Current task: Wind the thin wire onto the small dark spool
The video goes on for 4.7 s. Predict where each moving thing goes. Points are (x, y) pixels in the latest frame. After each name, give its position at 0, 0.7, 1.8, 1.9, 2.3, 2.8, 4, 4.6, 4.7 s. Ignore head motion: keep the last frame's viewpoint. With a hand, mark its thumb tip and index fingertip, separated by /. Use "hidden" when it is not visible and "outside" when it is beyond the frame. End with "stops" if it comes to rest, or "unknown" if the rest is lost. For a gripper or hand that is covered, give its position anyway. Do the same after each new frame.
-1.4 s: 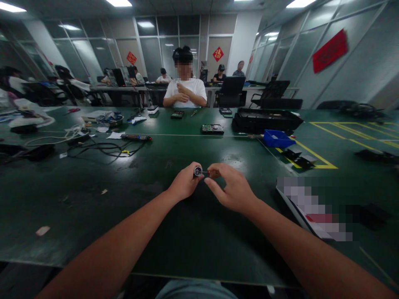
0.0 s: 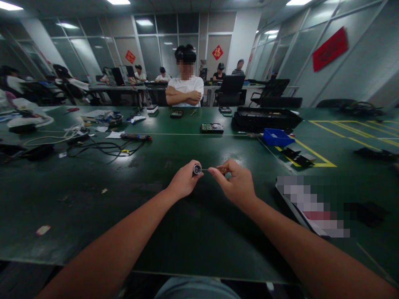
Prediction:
small round dark pin insert: (196, 169) (198, 169) (196, 168) (199, 171) (198, 170) (197, 170) (204, 197) hidden hidden
right hand: (212, 170)/(218, 172) (230, 153)/(225, 158) (221, 159)/(217, 160) (228, 154)/(222, 159) (226, 156)/(221, 158) (215, 168)/(213, 165) (213, 178)/(207, 178) (204, 190)/(200, 189) (205, 183)/(200, 181)

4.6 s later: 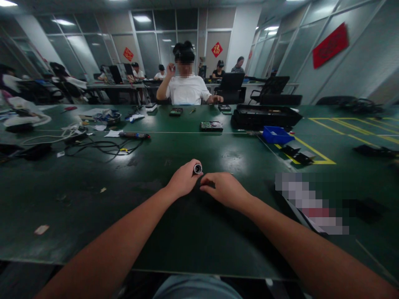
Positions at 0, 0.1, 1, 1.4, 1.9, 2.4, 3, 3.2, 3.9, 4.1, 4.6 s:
black cylindrical connector with silver rim: (198, 169) (199, 169) (203, 175) (200, 169) (196, 165) stops
small screwdriver with red-orange handle: hidden hidden (219, 171) (220, 166) (219, 166) (215, 165) (216, 169) (216, 170) (213, 166) (214, 167) (219, 161)
small round dark pin insert: hidden hidden (204, 175) (200, 169) (196, 165) stops
left hand: (201, 174)/(202, 169) (200, 175)/(203, 170) (206, 180)/(209, 175) (204, 174)/(205, 170) (201, 170)/(200, 165) stops
right hand: (203, 188)/(200, 187) (204, 181)/(199, 179) (207, 173)/(208, 168) (216, 167)/(211, 160) (222, 163)/(219, 157) (215, 166)/(212, 161) (208, 170)/(216, 173) (207, 171)/(216, 174) (213, 169)/(209, 164) (215, 166)/(211, 162) (229, 154)/(223, 156)

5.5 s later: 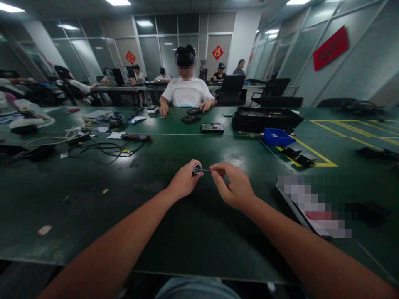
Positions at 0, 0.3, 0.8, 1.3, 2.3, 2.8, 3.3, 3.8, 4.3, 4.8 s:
small screwdriver with red-orange handle: (213, 170) (214, 168) (220, 162) (217, 164) (213, 171) (215, 168) (220, 163) (217, 165) (216, 170) (214, 166)
right hand: (214, 174)/(210, 169) (216, 168)/(213, 163) (229, 156)/(223, 158) (220, 161)/(218, 161) (213, 172)/(209, 166) (216, 167)/(214, 161) (229, 156)/(222, 158) (224, 161)/(218, 160) (210, 169)/(218, 176) (217, 165)/(215, 160)

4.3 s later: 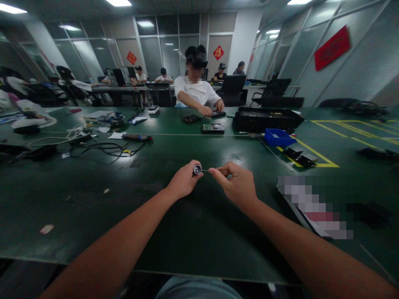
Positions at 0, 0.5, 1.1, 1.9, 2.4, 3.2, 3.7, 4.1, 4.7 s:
small screwdriver with red-orange handle: (216, 170) (215, 166) (219, 164) (215, 169) (221, 164) (218, 168) (217, 172) (214, 169) (219, 162)
right hand: (211, 169)/(218, 176) (218, 165)/(215, 161) (224, 161)/(220, 160) (214, 171)/(212, 169) (229, 155)/(223, 159) (215, 166)/(217, 167) (211, 171)/(221, 177) (214, 172)/(211, 170) (229, 154)/(223, 158)

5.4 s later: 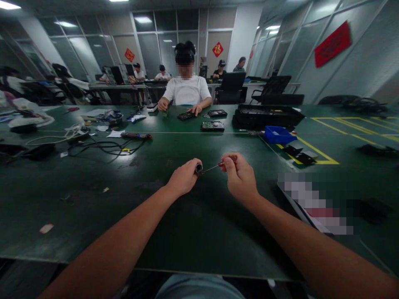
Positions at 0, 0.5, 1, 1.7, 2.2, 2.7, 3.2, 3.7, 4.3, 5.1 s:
black cylindrical connector with silver rim: (198, 169) (197, 166) (197, 165) (204, 174) (206, 175) (197, 166) (197, 165) (196, 165) (198, 167) (199, 168)
small round dark pin insert: (199, 169) (203, 190) (204, 183) (206, 173) (206, 175) (197, 166) (197, 165) (196, 165) (198, 167) (199, 168)
left hand: (199, 172)/(202, 168) (202, 170)/(201, 165) (201, 169)/(200, 164) (208, 178)/(212, 172) (208, 179)/(211, 174) (203, 171)/(202, 167) (202, 170)/(201, 166) (202, 169)/(201, 165) (202, 171)/(201, 167) (203, 172)/(203, 168)
right hand: (227, 158)/(222, 160) (220, 162)/(219, 166) (205, 189)/(205, 188) (208, 173)/(206, 170) (208, 173)/(211, 169) (215, 166)/(214, 164) (220, 163)/(219, 157) (221, 161)/(220, 157) (214, 165)/(225, 177) (220, 163)/(218, 159)

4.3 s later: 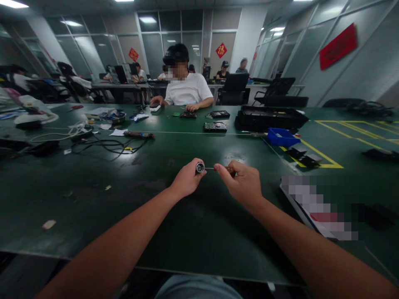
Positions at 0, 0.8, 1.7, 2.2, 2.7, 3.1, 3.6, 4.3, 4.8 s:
right hand: (217, 166)/(228, 178) (224, 164)/(221, 160) (228, 160)/(225, 158) (215, 170)/(224, 175) (218, 172)/(215, 170) (233, 154)/(227, 158) (229, 159)/(224, 160) (219, 167)/(218, 164) (229, 163)/(228, 160)

